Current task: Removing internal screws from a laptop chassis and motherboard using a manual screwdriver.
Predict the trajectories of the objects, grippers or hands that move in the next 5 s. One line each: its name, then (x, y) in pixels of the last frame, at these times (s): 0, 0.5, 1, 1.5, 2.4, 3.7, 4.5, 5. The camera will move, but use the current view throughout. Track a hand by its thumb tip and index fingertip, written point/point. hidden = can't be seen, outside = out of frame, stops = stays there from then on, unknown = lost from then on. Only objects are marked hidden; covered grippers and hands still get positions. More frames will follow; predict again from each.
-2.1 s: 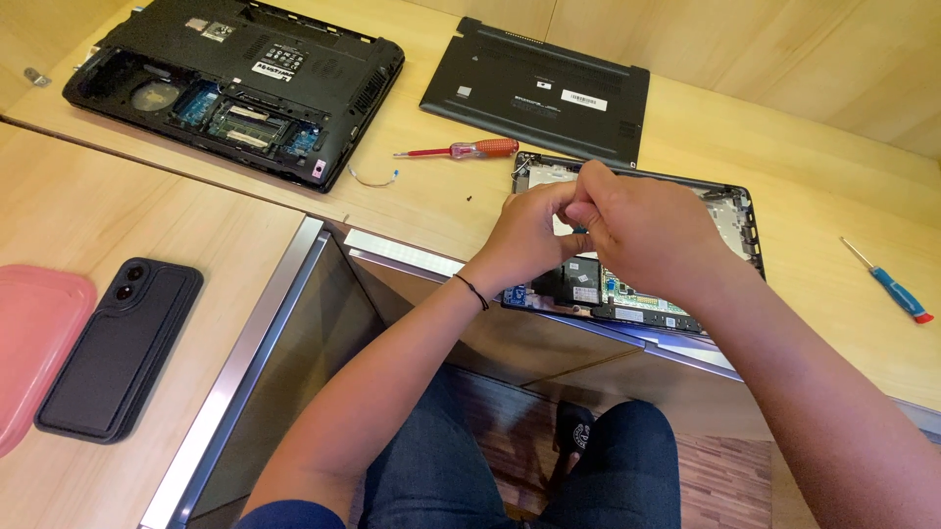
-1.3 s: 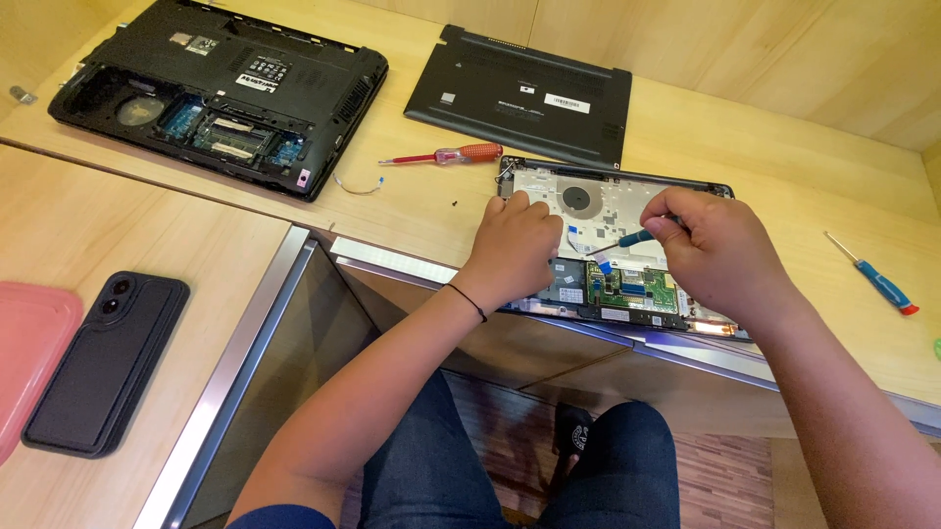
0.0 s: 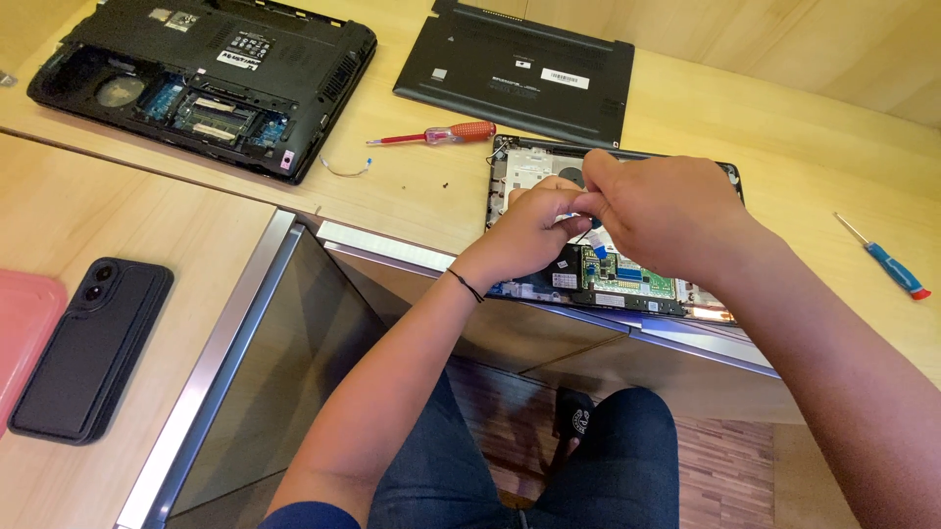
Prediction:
blue-handled precision screwdriver: (593, 225) (612, 214) (614, 209) (643, 209) (658, 224) hidden hidden hidden
left hand: (579, 225)/(599, 222) (620, 230)/(620, 217) (612, 223)/(614, 214) (586, 246)/(586, 239) (418, 201)/(431, 207) (633, 224)/(639, 214) (629, 221)/(651, 212) (638, 230)/(649, 208)
right hand: (593, 212)/(601, 203) (619, 219)/(616, 204) (623, 220)/(604, 204) (666, 199)/(661, 193) (683, 216)/(671, 211) (636, 222)/(640, 206) (636, 207)/(645, 155) (632, 211)/(640, 156)

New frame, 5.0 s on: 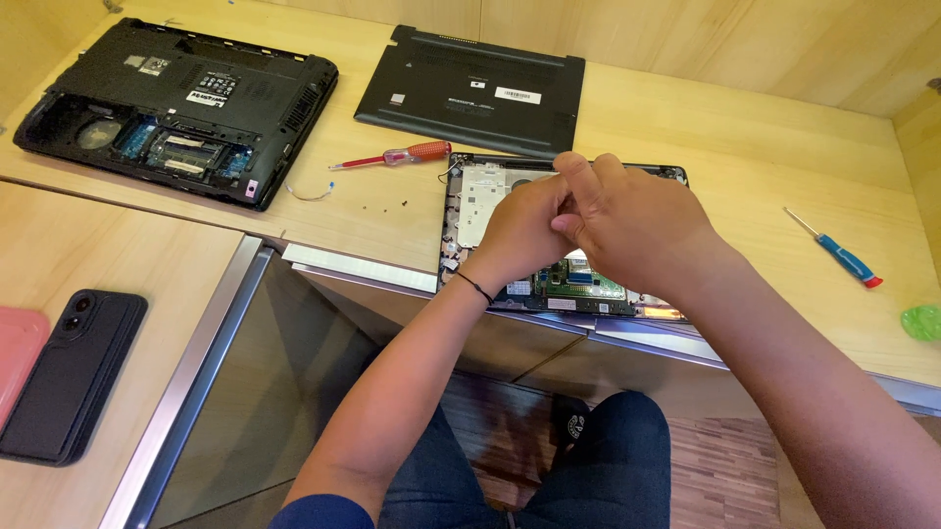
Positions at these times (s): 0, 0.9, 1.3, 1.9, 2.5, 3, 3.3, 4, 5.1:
blue-handled precision screwdriver: hidden (591, 231) (642, 227) (640, 237) (637, 233) (638, 233) (629, 235) hidden hidden
left hand: (577, 237)/(585, 216) (581, 251)/(575, 227) (586, 259)/(586, 247) (388, 206)/(397, 198) (361, 210)/(365, 194) (359, 208)/(362, 192) (357, 205)/(365, 194) (604, 235)/(610, 236) (616, 233)/(617, 227)
right hand: (560, 220)/(565, 168) (599, 221)/(591, 179) (670, 209)/(664, 171) (664, 224)/(654, 216) (661, 219)/(651, 215) (660, 217)/(651, 210) (648, 224)/(635, 217) (606, 231)/(607, 170) (610, 226)/(605, 167)

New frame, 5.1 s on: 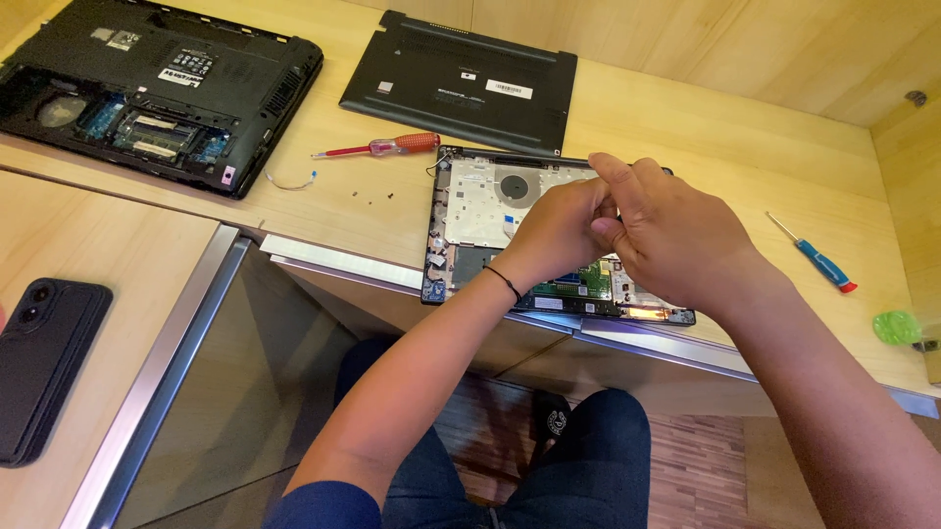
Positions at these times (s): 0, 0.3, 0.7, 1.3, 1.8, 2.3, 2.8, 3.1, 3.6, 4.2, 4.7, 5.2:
blue-handled precision screwdriver: hidden hidden hidden hidden (659, 227) (658, 242) (649, 240) (644, 236) (641, 232) hidden hidden hidden
left hand: (605, 232)/(606, 226) (595, 233)/(605, 233) (594, 234)/(601, 232) (593, 233)/(608, 231) (583, 247)/(589, 244) (572, 253)/(586, 245) (458, 212)/(481, 202) (338, 200)/(349, 203) (397, 193)/(401, 186) (638, 228)/(639, 230) (620, 235)/(637, 240) (631, 234)/(656, 242)
right hand: (601, 225)/(596, 165) (602, 227)/(599, 168) (599, 225)/(594, 167) (594, 223)/(590, 164) (692, 216)/(678, 170) (691, 236)/(671, 193) (651, 210)/(668, 215) (656, 217)/(633, 208) (640, 214)/(636, 195) (634, 218)/(642, 157) (631, 212)/(642, 151) (653, 216)/(649, 166)

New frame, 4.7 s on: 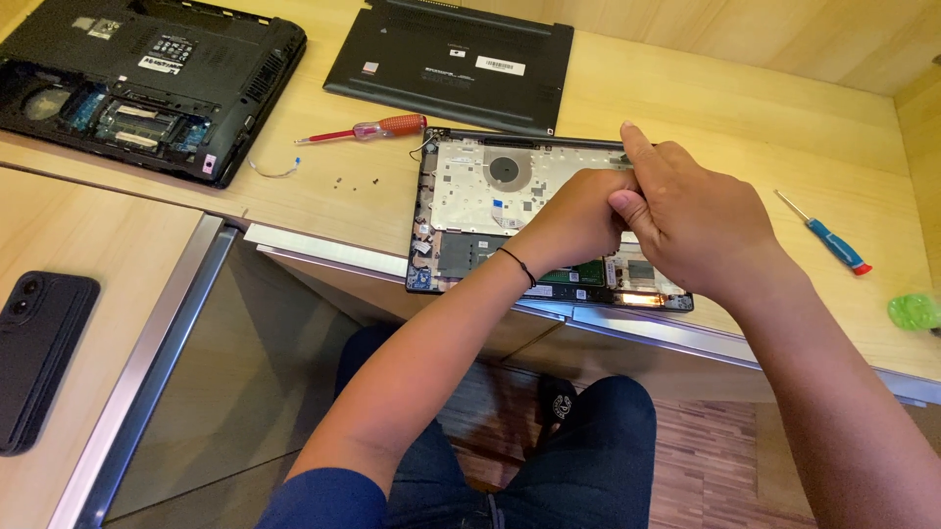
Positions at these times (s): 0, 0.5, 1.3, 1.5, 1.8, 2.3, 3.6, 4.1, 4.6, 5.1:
blue-handled precision screwdriver: hidden hidden (585, 193) (502, 182) (454, 192) (446, 193) (422, 196) (427, 180) stops
left hand: (610, 218)/(627, 223) (620, 217)/(646, 224) (405, 193)/(409, 188) (400, 213)/(417, 209) (395, 220)/(411, 229) (396, 228)/(407, 238) (396, 212)/(407, 200) (443, 197)/(417, 184) (431, 196)/(415, 190) (425, 194)/(428, 177)
right hand: (616, 193)/(629, 127) (641, 197)/(637, 143) (600, 190)/(595, 186) (515, 174)/(509, 172) (462, 177)/(460, 178) (453, 179)/(448, 179) (412, 168)/(443, 176) (437, 187)/(412, 173) (392, 173)/(401, 136) (390, 174)/(389, 142)

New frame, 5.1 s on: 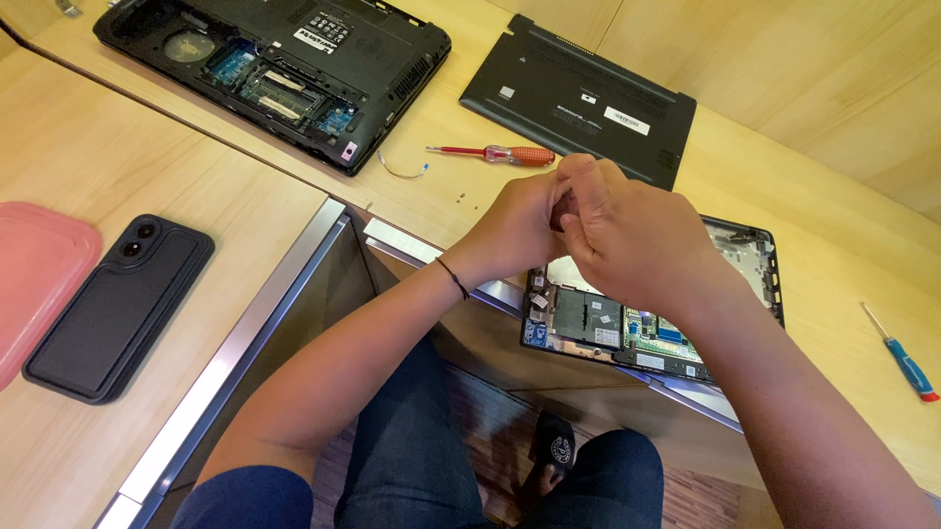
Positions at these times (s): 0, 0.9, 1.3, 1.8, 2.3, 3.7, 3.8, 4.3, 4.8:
blue-handled precision screwdriver: (588, 222) (593, 226) (615, 229) (594, 216) (591, 208) hidden hidden hidden (573, 210)
left hand: (568, 235)/(582, 222) (566, 254)/(562, 230) (557, 252)/(557, 245) (483, 198)/(487, 199) (443, 196)/(457, 192) (586, 199)/(589, 198) (584, 196)/(588, 203) (593, 200)/(590, 190) (544, 186)/(558, 198)
right hand: (568, 217)/(569, 184) (610, 208)/(602, 170) (651, 208)/(644, 181) (621, 202)/(616, 173) (618, 195)/(613, 164) (561, 161)/(583, 113) (565, 166)/(586, 114) (571, 183)/(585, 131) (577, 189)/(581, 173)

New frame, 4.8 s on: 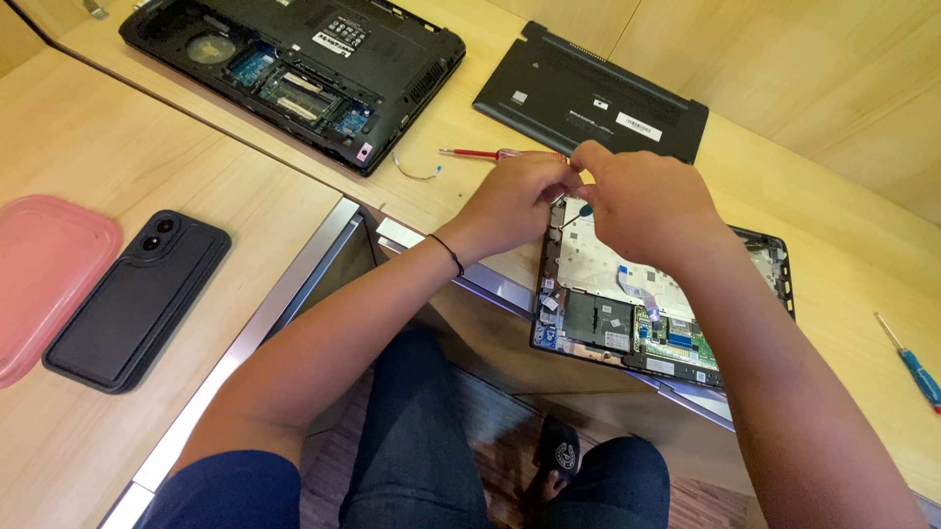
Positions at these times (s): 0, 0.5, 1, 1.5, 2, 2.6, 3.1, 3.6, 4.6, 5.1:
blue-handled precision screwdriver: (585, 210) (594, 201) (601, 179) (598, 177) (598, 177) (579, 173) (584, 179) (590, 172) (620, 184) (616, 178)
left hand: (556, 186)/(570, 198) (524, 218)/(545, 219) (530, 233)/(553, 237) (530, 231)/(559, 227) (528, 219)/(561, 184) (525, 222)/(552, 180) (529, 218)/(559, 184) (533, 220)/(561, 195) (560, 241)/(561, 206) (560, 242)/(562, 199)
right hand: (589, 188)/(593, 174) (608, 188)/(609, 180) (614, 170)/(610, 178) (614, 168)/(608, 177) (613, 166)/(608, 176) (583, 168)/(591, 162) (578, 153)/(630, 176) (610, 173)/(605, 170) (640, 182)/(625, 182) (637, 178)/(617, 176)

